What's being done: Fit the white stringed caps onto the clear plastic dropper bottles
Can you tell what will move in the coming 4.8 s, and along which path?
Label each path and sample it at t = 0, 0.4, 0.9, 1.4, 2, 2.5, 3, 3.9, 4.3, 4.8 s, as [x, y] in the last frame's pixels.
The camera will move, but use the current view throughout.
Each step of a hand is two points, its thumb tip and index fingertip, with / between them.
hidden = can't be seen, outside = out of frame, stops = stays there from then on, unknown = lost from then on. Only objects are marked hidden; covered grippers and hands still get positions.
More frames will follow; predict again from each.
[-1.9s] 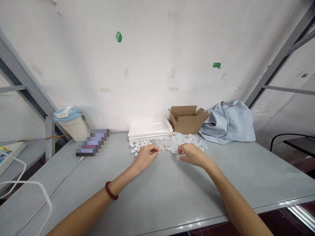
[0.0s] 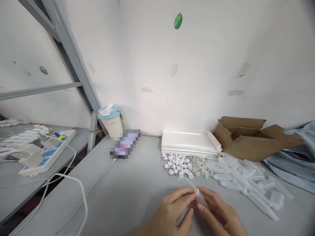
clear plastic dropper bottle: [202, 206] [203, 203] [206, 207] [206, 213] [203, 212] [202, 210] [198, 216] [157, 191] [151, 197] [153, 199]
white stringed cap: [196, 191] [197, 193] [200, 197] [201, 198] [199, 197] [199, 195] [197, 196] [160, 176] [157, 178] [156, 178]
left hand: [188, 211]/[199, 196] [189, 212]/[199, 198] [189, 213]/[204, 204] [191, 215]/[205, 203] [194, 219]/[205, 200] [189, 210]/[200, 196] [194, 215]/[204, 202] [161, 203]/[162, 181] [146, 205]/[159, 193] [147, 205]/[163, 194]

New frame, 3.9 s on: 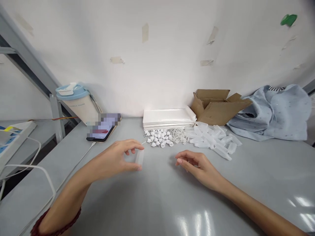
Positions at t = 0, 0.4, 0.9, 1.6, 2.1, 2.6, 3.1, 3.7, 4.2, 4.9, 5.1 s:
clear plastic dropper bottle: [139, 159] [136, 167] [137, 168] [147, 168] [154, 166] [153, 163] [151, 159] [156, 170] [149, 170] [146, 169] [148, 175]
white stringed cap: [141, 147] [140, 151] [140, 150] [151, 156] [154, 154] [153, 151] [152, 149] [158, 158] [151, 158] [149, 159] [151, 162]
left hand: [144, 167]/[144, 151] [131, 174]/[144, 163] [132, 173]/[147, 162] [144, 176]/[154, 161] [149, 171]/[159, 158] unknown
right hand: [178, 159]/[175, 161] [184, 152]/[183, 158] [186, 151]/[184, 157] [189, 145]/[187, 150] [185, 155]/[186, 165] [185, 154]/[185, 167] [194, 147]/[192, 156] [197, 143]/[195, 148] [197, 143]/[195, 147] [196, 147]/[194, 150] [196, 146]/[193, 150]

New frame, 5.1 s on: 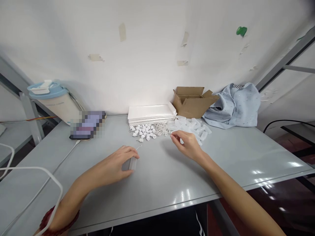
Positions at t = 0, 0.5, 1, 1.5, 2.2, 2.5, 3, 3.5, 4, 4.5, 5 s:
clear plastic dropper bottle: hidden hidden hidden hidden hidden [179, 134] [178, 136] [178, 137] [175, 138] [174, 137] [172, 134]
white stringed cap: hidden hidden hidden hidden hidden hidden hidden hidden [156, 118] [158, 134] [169, 129]
left hand: [130, 169]/[138, 161] [132, 165]/[140, 153] [137, 152]/[141, 150] [142, 138]/[146, 141] [151, 139]/[156, 140] [155, 134]/[158, 136] [163, 134]/[163, 137] [157, 133]/[158, 135] [156, 117]/[156, 120] [160, 119]/[161, 122] [168, 130]/[170, 133]
right hand: [173, 136]/[171, 139] [173, 137]/[171, 140] [173, 139]/[171, 141] [175, 134]/[175, 137] [183, 133]/[180, 132] [184, 135]/[180, 132] [183, 138]/[180, 136] [183, 140]/[180, 137] [178, 141]/[177, 138] [173, 139]/[173, 137] [172, 137]/[170, 137]

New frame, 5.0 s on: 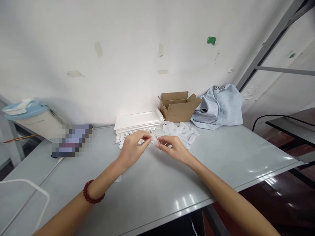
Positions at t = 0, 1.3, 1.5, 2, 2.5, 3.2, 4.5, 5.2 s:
clear plastic dropper bottle: [156, 142] [150, 149] [148, 151] [148, 149] [146, 150] [130, 162] [123, 171] [123, 172]
white stringed cap: [151, 137] [145, 146] [146, 145] [146, 145] [145, 146] [130, 153] [125, 159] [126, 160]
left hand: [150, 138]/[153, 140] [142, 152]/[145, 149] [144, 155]/[148, 146] [143, 156]/[148, 147] [142, 156]/[146, 148] [130, 167]/[133, 152] [115, 178]/[126, 162] [122, 182]/[129, 160]
right hand: [156, 144]/[155, 144] [149, 153]/[148, 146] [149, 154]/[147, 147] [151, 151]/[148, 145] [150, 152]/[148, 146] [144, 162]/[141, 151] [149, 152]/[147, 149] [148, 151]/[148, 149]

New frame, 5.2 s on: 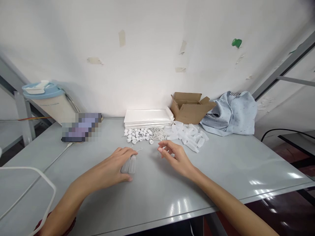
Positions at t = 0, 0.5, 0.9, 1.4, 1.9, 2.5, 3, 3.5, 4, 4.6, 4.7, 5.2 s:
clear plastic dropper bottle: hidden hidden hidden hidden [174, 137] [170, 138] [157, 151] [156, 153] [157, 157] [155, 156] [155, 157] [156, 160]
white stringed cap: hidden hidden hidden hidden hidden [156, 122] [149, 147] [149, 148] [152, 153] [152, 152] [153, 152] [156, 151]
left hand: [130, 176]/[137, 155] [130, 171]/[137, 157] [130, 170]/[136, 156] [134, 169]/[137, 154] [155, 140]/[158, 138] [157, 124]/[156, 125] [150, 146]/[147, 149] [151, 149]/[150, 152] [154, 152]/[155, 157] [149, 152]/[153, 156] [146, 152]/[151, 154] [155, 164]/[158, 154]
right hand: [160, 149]/[158, 147] [160, 149]/[158, 147] [161, 148]/[159, 148] [165, 143]/[163, 142] [179, 136]/[175, 134] [175, 142]/[170, 138] [159, 155]/[155, 147] [157, 160]/[153, 148] [155, 162]/[152, 152] [154, 162]/[150, 152] [154, 161]/[151, 153] [153, 158]/[155, 152]

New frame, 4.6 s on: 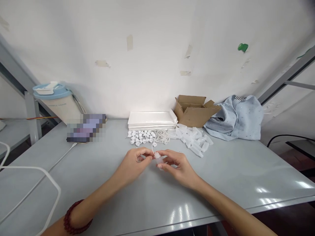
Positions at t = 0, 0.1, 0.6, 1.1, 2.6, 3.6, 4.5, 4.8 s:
clear plastic dropper bottle: [159, 159] [160, 160] [160, 163] [146, 162] [141, 168] stops
white stringed cap: [157, 155] [157, 155] [161, 154] [147, 152] [142, 155] [142, 155] hidden hidden
clear plastic dropper bottle: hidden hidden hidden hidden hidden [176, 135] [165, 150] [165, 151]
white stringed cap: hidden hidden hidden hidden hidden [153, 125] [154, 148] [155, 149]
left hand: [153, 155]/[157, 159] [150, 155]/[155, 157] [159, 168]/[163, 157] [145, 168]/[150, 157] [150, 157]/[151, 153] [156, 126]/[153, 127] [156, 147]/[155, 148] [158, 148]/[156, 150]
right hand: [158, 165]/[154, 155] [158, 165]/[155, 156] [157, 162]/[159, 155] [160, 156]/[158, 155] [176, 141]/[173, 139] [177, 139]/[169, 135] [165, 153]/[166, 147] [164, 155]/[165, 149]

